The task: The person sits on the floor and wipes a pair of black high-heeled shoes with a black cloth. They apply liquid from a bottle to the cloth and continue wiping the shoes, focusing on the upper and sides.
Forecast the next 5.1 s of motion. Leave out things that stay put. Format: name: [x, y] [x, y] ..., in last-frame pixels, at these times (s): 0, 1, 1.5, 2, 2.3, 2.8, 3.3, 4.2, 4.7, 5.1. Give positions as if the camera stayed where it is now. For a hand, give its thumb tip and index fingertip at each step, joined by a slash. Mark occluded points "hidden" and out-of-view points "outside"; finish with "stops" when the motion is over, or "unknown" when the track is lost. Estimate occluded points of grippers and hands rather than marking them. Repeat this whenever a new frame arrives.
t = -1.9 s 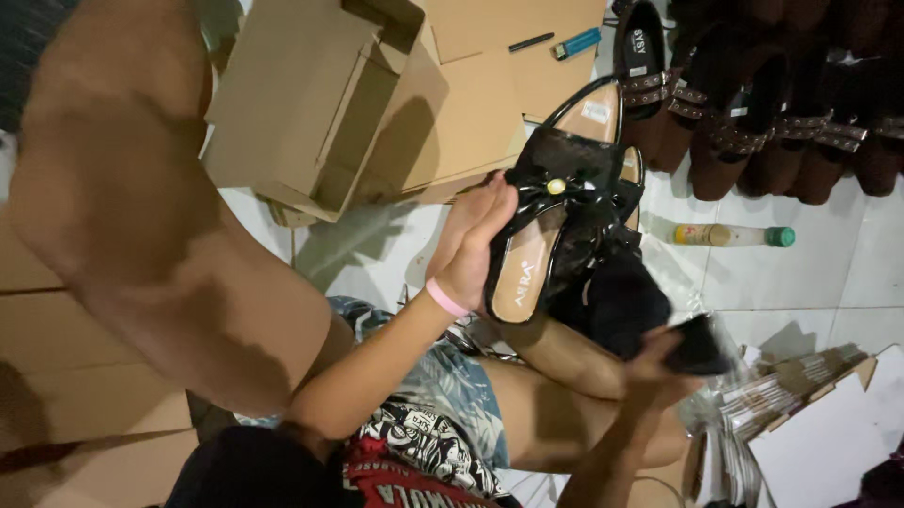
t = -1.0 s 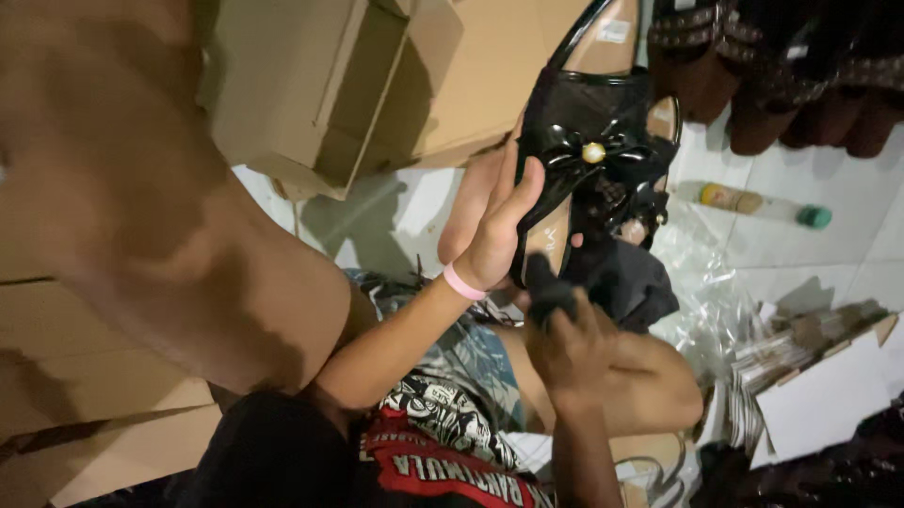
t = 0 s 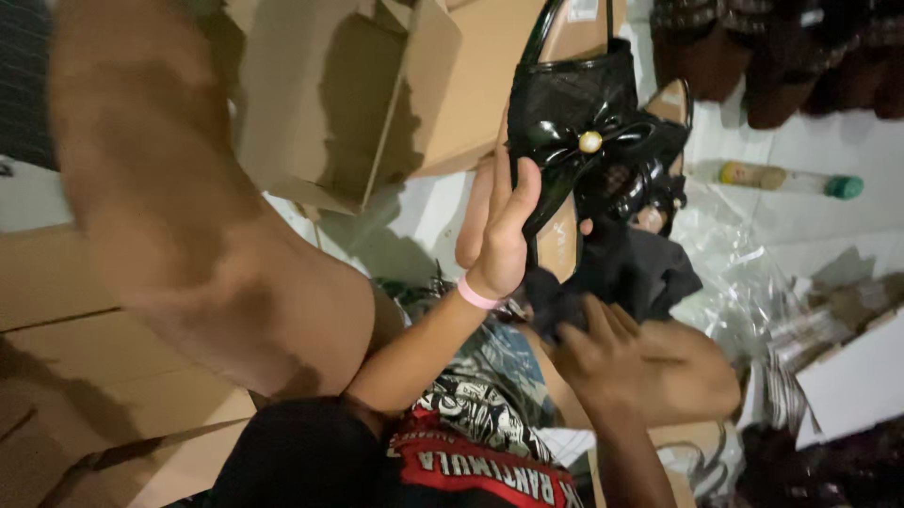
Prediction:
black sandal with pearl bow: [571, 134] [539, 134] [566, 144] [573, 145] [562, 142] [591, 153] [565, 135] [566, 141] [585, 151] [562, 145]
left hand: [525, 157]/[533, 106] [511, 166]/[493, 99] [517, 173]/[530, 124] [511, 178]/[537, 137] [513, 178]/[541, 133] [522, 169]/[535, 127] [514, 173]/[524, 119] [514, 172]/[536, 125] [526, 174]/[537, 116] [515, 171]/[515, 120]
right hand: [539, 333]/[560, 333] [554, 319]/[571, 333] [544, 327]/[569, 335] [533, 316]/[554, 335] [533, 323]/[558, 341] [533, 331]/[562, 335] [541, 339]/[536, 338] [542, 332]/[542, 336] [533, 325]/[553, 342] [527, 322]/[554, 334]

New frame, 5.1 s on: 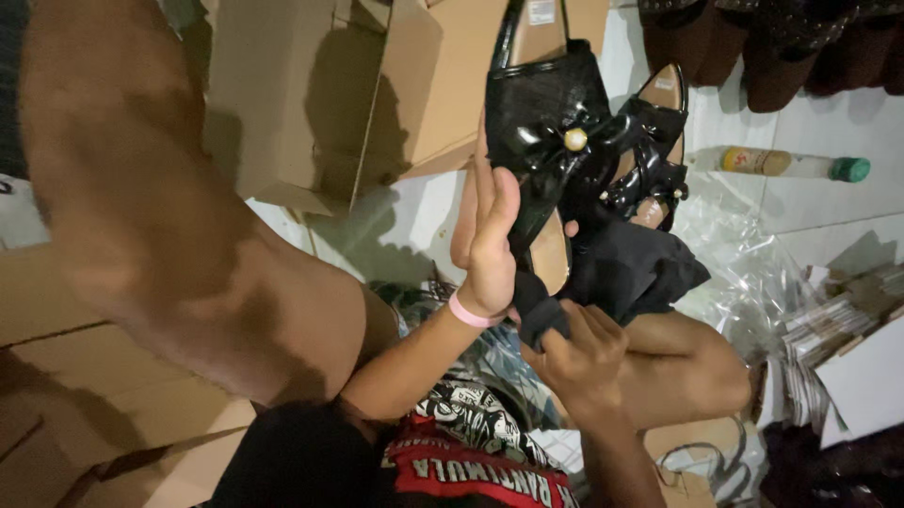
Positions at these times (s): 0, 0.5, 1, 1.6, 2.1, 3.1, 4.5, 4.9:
black sandal with pearl bow: [547, 137] [540, 136] [551, 142] [567, 159] [604, 205] [591, 183] [561, 172] [560, 177]
black cloth: [624, 275] [623, 271] [619, 278] [694, 234] [677, 225] [693, 225] [636, 271] [633, 273]
clear bottle with green cap and yellow label: [794, 165] [794, 165] [794, 165] [794, 165] [794, 165] [866, 247] [777, 194] [777, 194]
left hand: [497, 166]/[498, 115] [484, 169]/[502, 117] [478, 171]/[527, 146] [503, 179]/[554, 143] [539, 226]/[551, 149] [525, 182]/[533, 127] [506, 183]/[545, 141] [504, 184]/[530, 140]
right hand: [525, 322]/[553, 334] [524, 320]/[557, 334] [526, 341]/[548, 348] [833, 199]/outside [802, 140]/[862, 153] [865, 276]/[839, 225] [553, 324]/[571, 333] [541, 335]/[563, 346]

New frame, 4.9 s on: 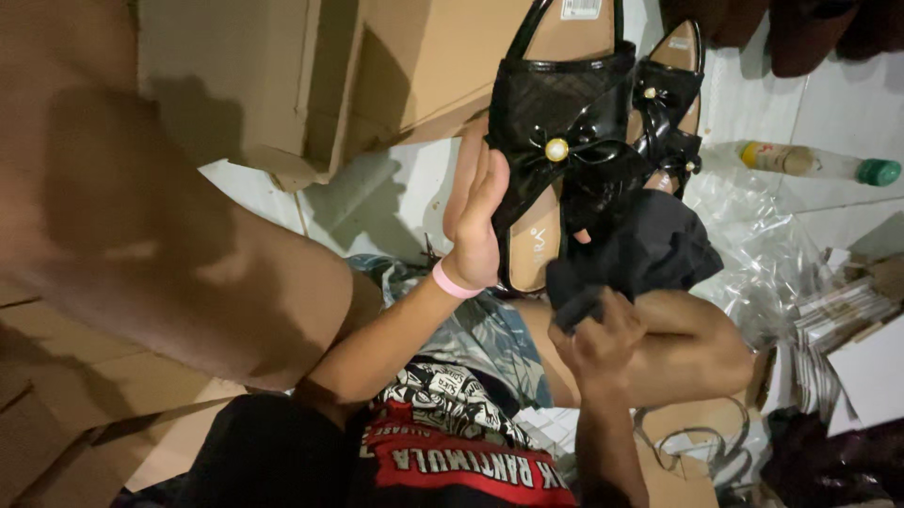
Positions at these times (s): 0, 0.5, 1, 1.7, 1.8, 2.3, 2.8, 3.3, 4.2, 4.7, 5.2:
black sandal with pearl bow: [559, 141] [565, 148] [545, 139] [554, 160] [563, 168] [564, 162] [563, 166] [573, 171] [562, 136] stops
black cloth: [638, 254] [634, 256] [631, 260] [626, 264] [628, 264] [623, 266] [621, 270] [621, 269] [628, 256] stops
left hand: [495, 148]/[528, 99] [506, 158]/[525, 118] [504, 162]/[517, 114] [481, 180]/[529, 149] [487, 184]/[529, 153] [487, 193]/[507, 137] [498, 197]/[528, 140] [500, 197]/[532, 152] [501, 153]/[526, 106] stops
right hand: [538, 318]/[560, 329] [531, 318]/[551, 323] [533, 340]/[539, 337] [520, 345]/[530, 338] [522, 341]/[534, 339] [520, 333]/[532, 319] [525, 329]/[528, 316] [526, 327]/[531, 302] [527, 301]/[535, 296] [520, 284]/[530, 289] [519, 292]/[522, 277]

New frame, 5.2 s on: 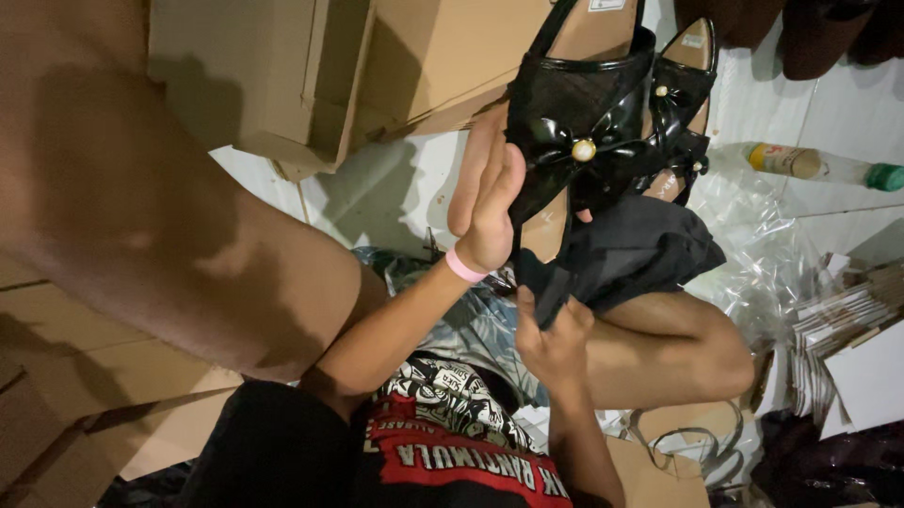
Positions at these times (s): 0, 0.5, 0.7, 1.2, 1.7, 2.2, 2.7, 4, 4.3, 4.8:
black sandal with pearl bow: [576, 131] [568, 132] [579, 136] [548, 118] [587, 132] [603, 141] [605, 146] [606, 178] [596, 190] [608, 182]
black cloth: [633, 254] [632, 252] [632, 255] [629, 252] [630, 256] [633, 260] [636, 263] [705, 208] [710, 212] [707, 216]
clear bottle with green cap and yellow label: [826, 167] [826, 167] [826, 167] [826, 167] [826, 167] [826, 167] [826, 167] [820, 168] [869, 214] [839, 203]
left hand: [513, 146]/[538, 95] [504, 149]/[532, 98] [506, 150]/[536, 99] [505, 139]/[497, 94] [524, 135]/[538, 88] [539, 145]/[552, 93] [542, 152]/[558, 104] [551, 219]/[559, 105] [548, 209]/[546, 85] [563, 235]/[573, 122]
right hand: [524, 290]/[526, 274] [522, 294]/[525, 278] [521, 295]/[525, 285] [532, 329]/[539, 313] [546, 319]/[553, 312] [563, 311]/[557, 316] [566, 346]/[569, 329] [866, 159]/[880, 192] [895, 268]/[860, 250] outside/[874, 279]

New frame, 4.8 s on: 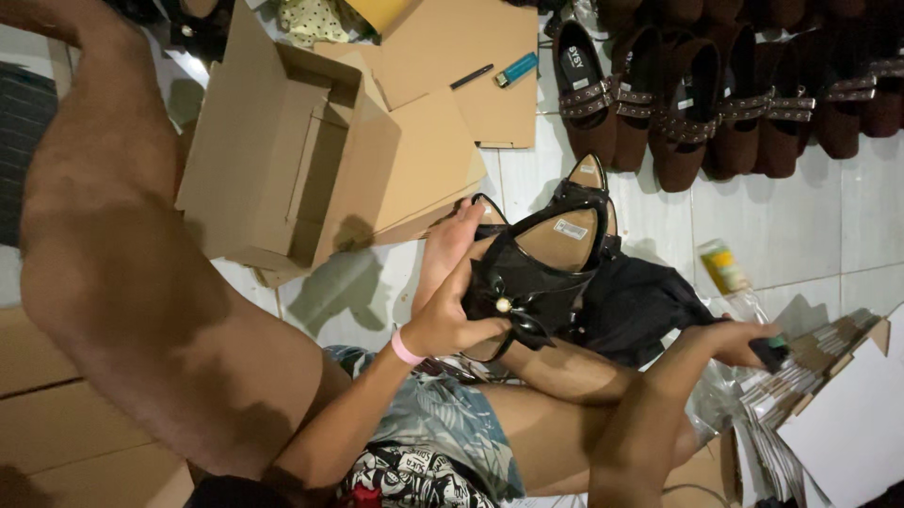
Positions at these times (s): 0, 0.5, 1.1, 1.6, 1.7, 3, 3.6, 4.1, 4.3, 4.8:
black sandal with pearl bow: [534, 279] [528, 273] [517, 296] [517, 296] [519, 292] [522, 301] [548, 307] [539, 310] [536, 312] [529, 322]
black cloth: [643, 308] [637, 305] [607, 329] [607, 322] [603, 322] [604, 321] [601, 341] [614, 339] [616, 337] [620, 332]
clear bottle with green cap and yellow label: [736, 289] [719, 273] [722, 266] stops
left hand: [507, 325]/[500, 237] [506, 310]/[490, 216] [516, 325]/[500, 232] [510, 319]/[493, 231] [508, 317]/[489, 232] [497, 331]/[501, 243] [513, 329]/[528, 255] [516, 339]/[524, 255] [508, 345]/[517, 253] [522, 351]/[518, 254]
right hand: [802, 324]/[791, 353] [754, 273]/[776, 293] [561, 341]/[582, 333] [548, 326]/[567, 338] [541, 329]/[560, 343] [546, 338]/[562, 346] [548, 371]/[587, 382] [561, 359]/[581, 364] [569, 346]/[587, 352] [571, 342]/[587, 346]

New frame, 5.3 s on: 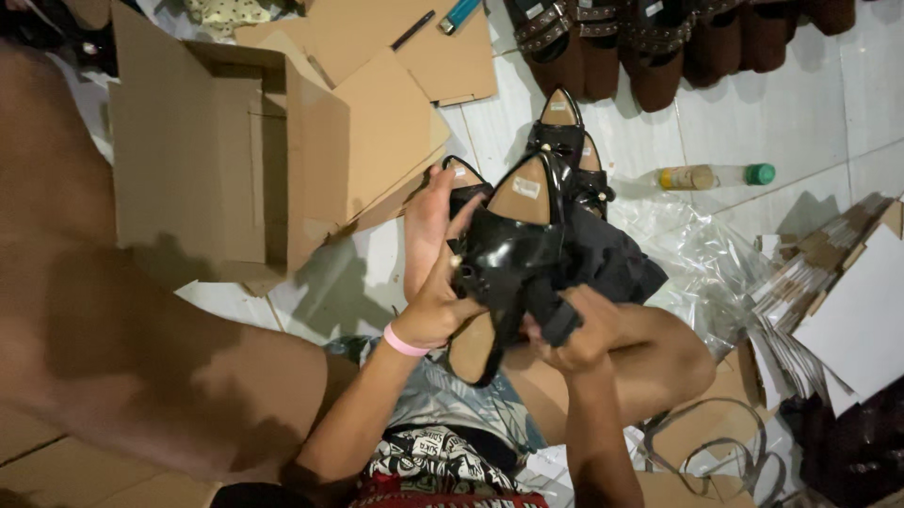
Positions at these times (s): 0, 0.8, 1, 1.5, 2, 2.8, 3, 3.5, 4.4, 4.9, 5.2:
black cloth: [605, 271] [604, 279] [602, 272] [591, 272] [596, 273] [598, 280] [598, 277] [590, 277] stops
left hand: [504, 303]/[480, 204] [478, 266]/[496, 206] [471, 262]/[491, 205] [475, 245]/[485, 202] [479, 252]/[500, 213] [477, 257]/[505, 223] [473, 252]/[512, 226] [443, 267]/[476, 214] [441, 276]/[468, 215] [442, 268]/[498, 215] [447, 281]/[488, 215]
right hand: [536, 309]/[551, 305] [594, 320]/[583, 331] [589, 318]/[579, 332] [532, 341]/[554, 339] [545, 348]/[564, 344] [526, 368]/[540, 362] [532, 356]/[546, 350] [543, 360]/[554, 352] [529, 375]/[544, 376] [505, 336]/[547, 351] [503, 334]/[535, 346]

